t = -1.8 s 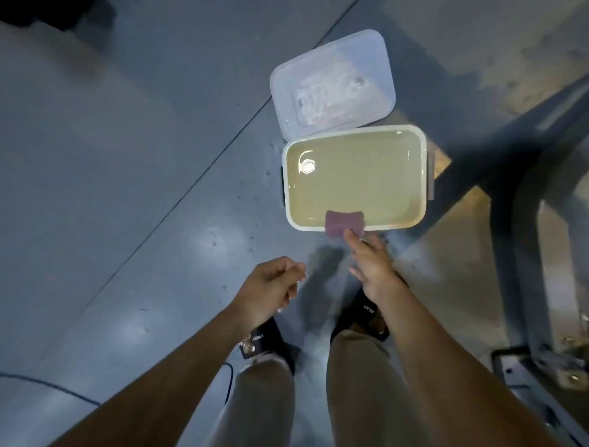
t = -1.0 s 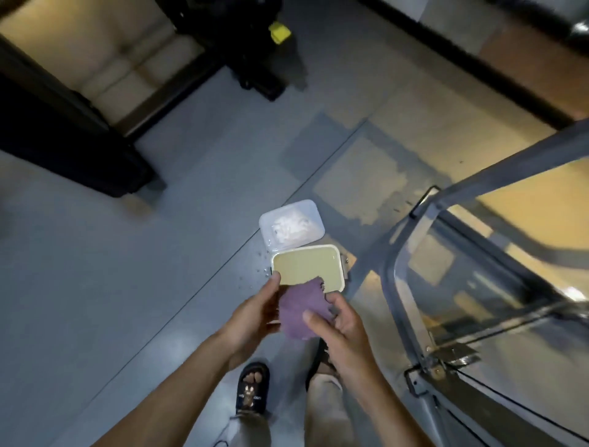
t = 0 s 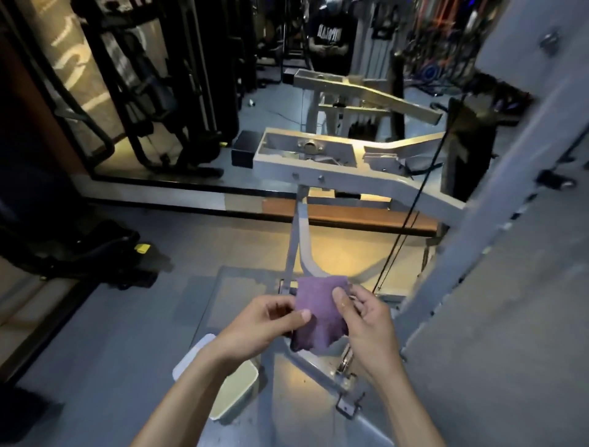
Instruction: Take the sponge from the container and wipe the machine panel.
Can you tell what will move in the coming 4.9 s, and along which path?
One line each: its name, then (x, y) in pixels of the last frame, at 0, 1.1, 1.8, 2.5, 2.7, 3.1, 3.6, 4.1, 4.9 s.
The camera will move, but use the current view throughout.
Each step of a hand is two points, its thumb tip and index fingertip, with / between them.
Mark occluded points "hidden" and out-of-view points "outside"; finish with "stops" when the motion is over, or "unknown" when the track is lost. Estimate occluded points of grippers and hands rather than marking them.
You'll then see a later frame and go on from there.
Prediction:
purple cleaning cloth: (320, 312) (439, 314) (438, 320) outside outside outside outside outside outside
left hand: (308, 313)/(306, 325) (432, 308)/(438, 301) (451, 328)/(455, 309) outside outside outside outside outside outside
right hand: (336, 290)/(327, 288) (438, 323)/(433, 318) (455, 324)/(456, 296) outside outside outside outside outside outside

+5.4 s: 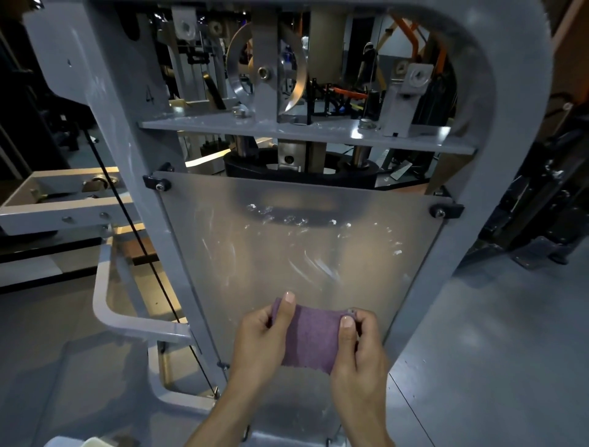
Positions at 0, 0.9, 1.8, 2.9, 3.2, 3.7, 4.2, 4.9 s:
purple cleaning cloth: (312, 336) (336, 334) (361, 329) (479, 214) (455, 217) (483, 214) (457, 217) (472, 207)
left hand: (292, 288)/(293, 326) (345, 320)/(345, 321) (370, 283)/(362, 305) (368, 250)/(376, 243) (368, 242)/(377, 236) (369, 247)/(379, 244) (369, 244)/(378, 221) (369, 244)/(381, 223)
right hand: (352, 318)/(342, 319) (346, 319)/(346, 332) (371, 313)/(363, 302) (478, 219)/(476, 197) (453, 219)/(444, 199) (475, 216)/(466, 198) (451, 218)/(449, 204) (468, 216)/(466, 195)

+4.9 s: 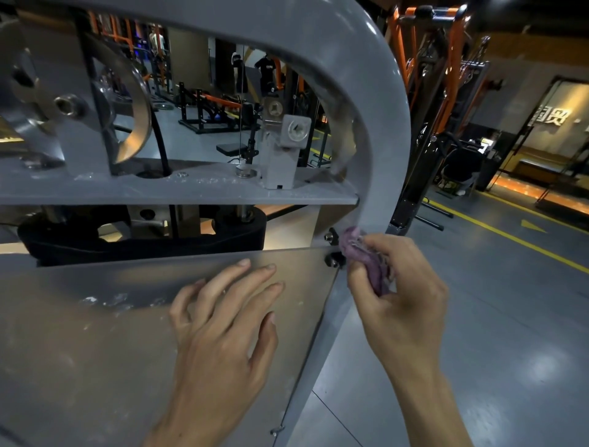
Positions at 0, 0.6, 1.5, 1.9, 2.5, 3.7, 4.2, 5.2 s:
purple cleaning cloth: (364, 258) (348, 259) (295, 261) (287, 265) (272, 265) (264, 269) (220, 275) (104, 284)
left hand: (270, 315)/(280, 287) (269, 323)/(283, 308) (268, 328)/(283, 316) (266, 334)/(280, 314) (245, 349)/(235, 309) (140, 353)/(160, 324) (97, 354)/(125, 327) (25, 361)/(62, 339)
right hand: (361, 265)/(358, 248) (347, 264)/(337, 242) (295, 257)/(285, 251) (287, 263)/(275, 251) (274, 270)/(258, 251) (268, 269)/(249, 252) (225, 274)/(208, 253) (110, 283)/(85, 259)

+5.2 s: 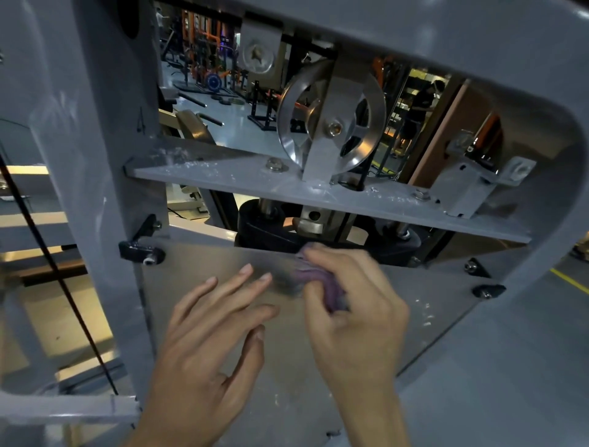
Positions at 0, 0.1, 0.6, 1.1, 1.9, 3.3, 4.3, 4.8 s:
purple cleaning cloth: (320, 277) (297, 271) (295, 256) (288, 249) (275, 248) (203, 263) (158, 257) (172, 283)
left hand: (260, 325)/(278, 314) (257, 324)/(277, 312) (247, 321)/(269, 312) (232, 325)/(255, 313) (203, 334)/(228, 321) (131, 337)/(159, 320) (133, 343)/(158, 321) (132, 341)/(156, 326)
right hand: (324, 276)/(308, 252) (304, 273)/(288, 248) (299, 254)/(284, 236) (290, 245)/(274, 226) (282, 246)/(268, 227) (220, 275)/(189, 242) (183, 266)/(144, 238) (186, 290)/(158, 253)

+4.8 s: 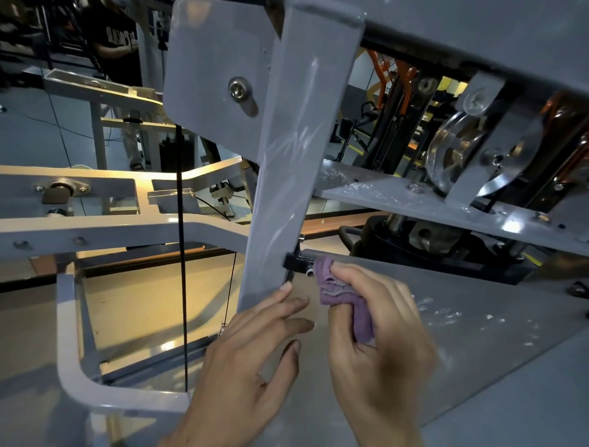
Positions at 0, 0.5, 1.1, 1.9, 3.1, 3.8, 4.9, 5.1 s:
purple cleaning cloth: (342, 295) (338, 279) (310, 275) (298, 311) (331, 294) (326, 281) (334, 317) (391, 327)
left hand: (295, 345)/(314, 333) (296, 345)/(314, 330) (298, 351)/(314, 320) (298, 363)/(315, 339) (298, 352)/(315, 349) (299, 351)/(321, 336) (300, 355)/(317, 344) (309, 348)/(322, 343)
right hand: (349, 301)/(333, 267) (347, 282)/(328, 255) (320, 270)/(300, 249) (304, 309)/(295, 291) (332, 300)/(331, 286) (322, 280)/(314, 259) (334, 308)/(347, 293) (392, 320)/(399, 300)

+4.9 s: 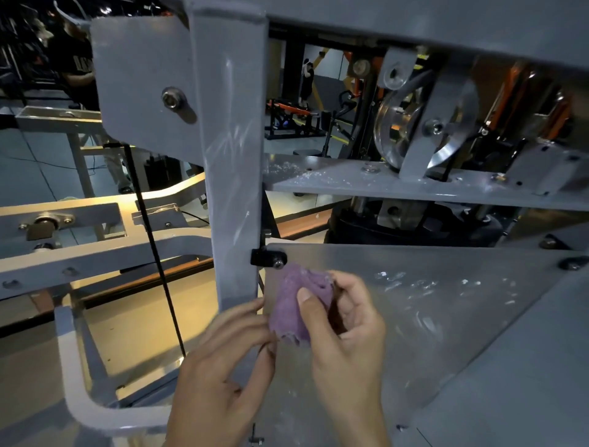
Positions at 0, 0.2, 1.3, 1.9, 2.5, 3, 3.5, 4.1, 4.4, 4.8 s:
purple cleaning cloth: (299, 302) (354, 303) outside (584, 294) outside (584, 277) (563, 302) (573, 272) (581, 277) (570, 278)
left hand: (275, 345)/(291, 331) (281, 336)/(295, 330) (587, 328)/(581, 310) (566, 328)/(563, 315) (567, 325)/(560, 310) (578, 327)/(574, 314) (558, 334)/(550, 321) (546, 334)/(542, 322) (540, 335)/(533, 322) (525, 333)/(509, 317)
right hand: (300, 294)/(308, 278) (354, 297)/(359, 276) outside (579, 281)/outside outside (576, 282)/(581, 257) (550, 299)/(567, 286) (562, 267)/(573, 259) (573, 274)/(588, 265) (568, 274)/(573, 265)

